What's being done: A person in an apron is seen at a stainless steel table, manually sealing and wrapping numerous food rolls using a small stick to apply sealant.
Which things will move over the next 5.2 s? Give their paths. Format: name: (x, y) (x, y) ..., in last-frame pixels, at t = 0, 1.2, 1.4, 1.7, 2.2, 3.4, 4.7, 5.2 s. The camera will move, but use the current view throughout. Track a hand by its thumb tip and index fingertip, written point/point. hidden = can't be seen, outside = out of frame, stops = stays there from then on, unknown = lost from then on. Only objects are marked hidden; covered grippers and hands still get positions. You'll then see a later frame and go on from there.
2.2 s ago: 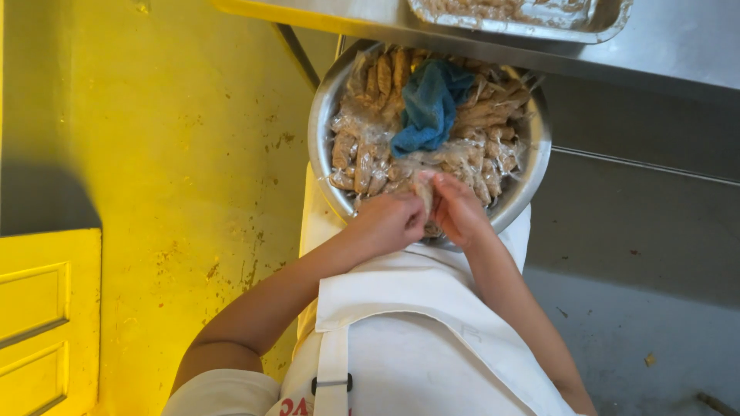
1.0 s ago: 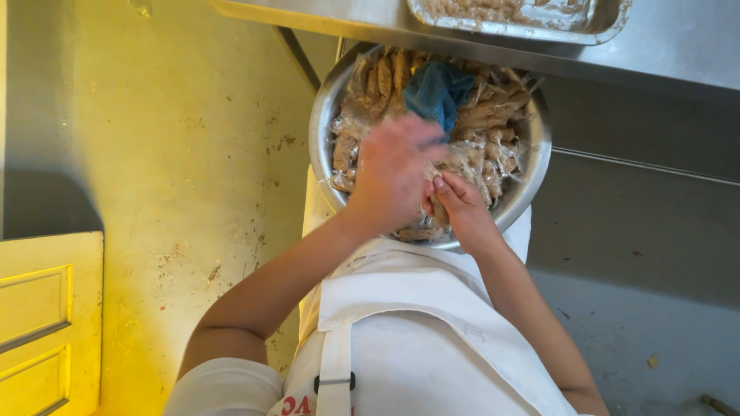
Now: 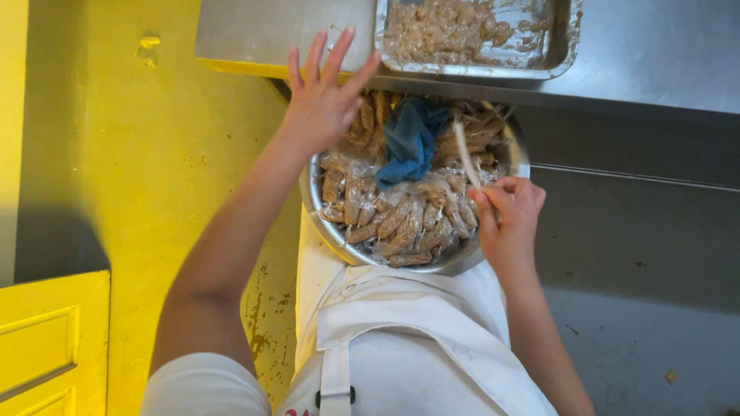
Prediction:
blue cloth: (410, 141) (410, 141) (410, 141) (410, 141) (408, 134) (442, 126) stops
plastic-wrapped meat roll: (480, 199) (420, 225) (418, 227) (424, 223) (432, 220) hidden hidden hidden
plastic-wrapped meat roll: hidden hidden hidden hidden hidden (430, 184) (430, 217) (503, 189)
left hand: (368, 104)/(385, 57) (415, 223)/(414, 216) (413, 229)/(414, 219) (421, 214)/(420, 210) (407, 180)/(408, 167) unknown
right hand: (476, 195)/(469, 192) (423, 217)/(427, 208) (418, 222)/(425, 214) (431, 213)/(427, 203) (438, 201)/(430, 199) (440, 184)/(440, 188) (427, 190)/(417, 198) (509, 198)/(494, 202)

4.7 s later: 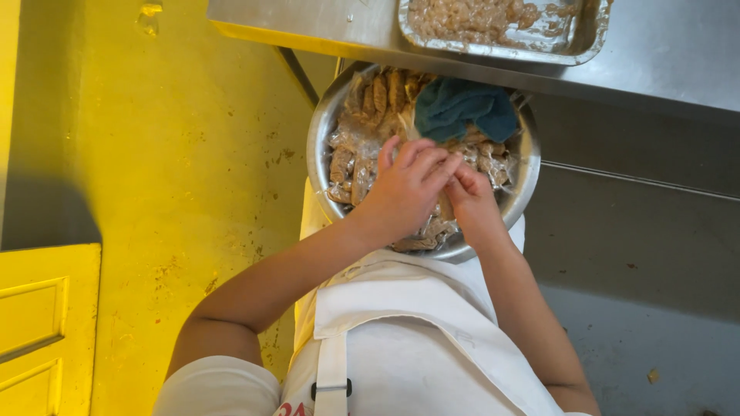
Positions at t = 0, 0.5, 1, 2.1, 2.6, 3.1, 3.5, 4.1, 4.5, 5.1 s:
plastic-wrapped meat roll: (445, 202) (522, 177) (505, 174) (447, 161) (459, 157) (449, 180) (449, 193) (444, 210) (467, 200) (475, 170)
left hand: (441, 182)/(456, 163) (482, 133)/(483, 116) (391, 84)/(417, 32) (358, 46)/(363, 18) (454, 147)/(464, 135) outside (448, 186)/(451, 183) (445, 195)/(446, 188) (473, 184)/(467, 182) (477, 154)/(477, 127)
right hand: (442, 175)/(432, 183) (528, 186)/(513, 189) (507, 167)/(499, 166) (477, 155)/(476, 153) (476, 146)/(474, 145) (469, 175)/(470, 174) (456, 184)/(455, 183) (454, 192)/(466, 186) (470, 186)/(468, 182) (479, 149)/(473, 150)

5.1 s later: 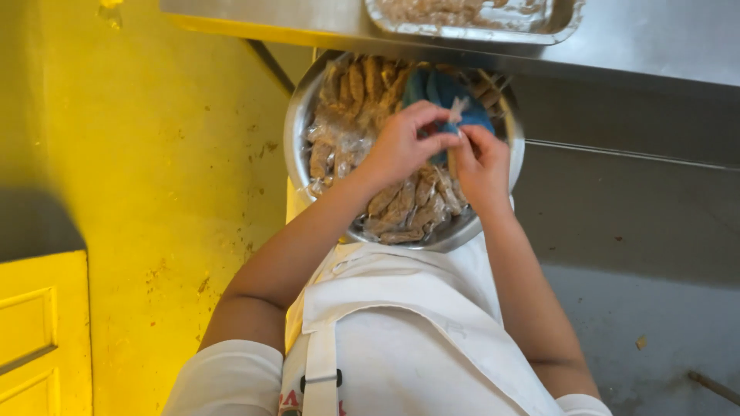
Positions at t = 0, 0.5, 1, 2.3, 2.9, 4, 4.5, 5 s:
blue cloth: (445, 102) (391, 123) (362, 118) stops
plastic-wrapped meat roll: (454, 156) (430, 126) (454, 112) hidden hidden hidden hidden hidden
plastic-wrapped meat roll: hidden hidden hidden (414, 200) (410, 195) (424, 168) stops
left hand: (455, 140)/(454, 111) (413, 108)/(405, 75) unknown
right hand: (458, 133)/(453, 135) (446, 103)/(434, 99) (461, 123)/(458, 111) (428, 164)/(420, 171) (425, 171)/(408, 170) (445, 158)/(433, 156) (449, 138)/(445, 132) (442, 145)/(432, 153)

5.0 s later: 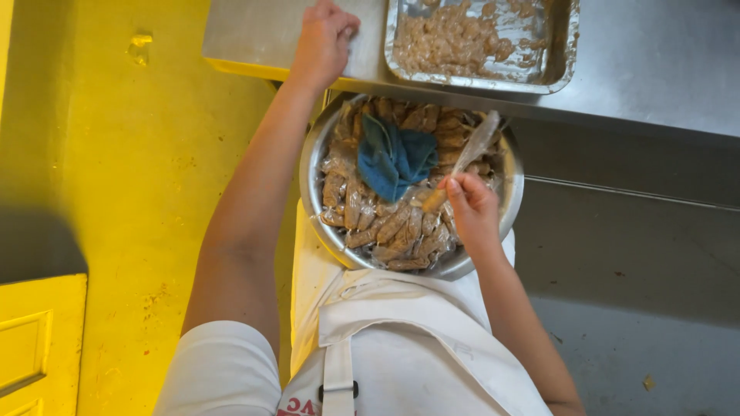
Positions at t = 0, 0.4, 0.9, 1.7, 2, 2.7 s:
blue cloth: (393, 157) (393, 157) (393, 157) (393, 157) (393, 157) (397, 186)
plastic-wrapped meat roll: (436, 199) (439, 195) (423, 207) (411, 232) (419, 224) (404, 206)
left hand: (352, 27)/(358, 26) (443, 185)/(444, 193) (422, 197)/(426, 187) (408, 230)/(409, 221) (415, 214)/(414, 210) (403, 205)/(402, 201)
right hand: (449, 177)/(441, 184) (431, 191)/(436, 185) (427, 206)/(428, 200) (413, 222)/(418, 216) (420, 220)/(414, 215) (406, 215)/(404, 219)

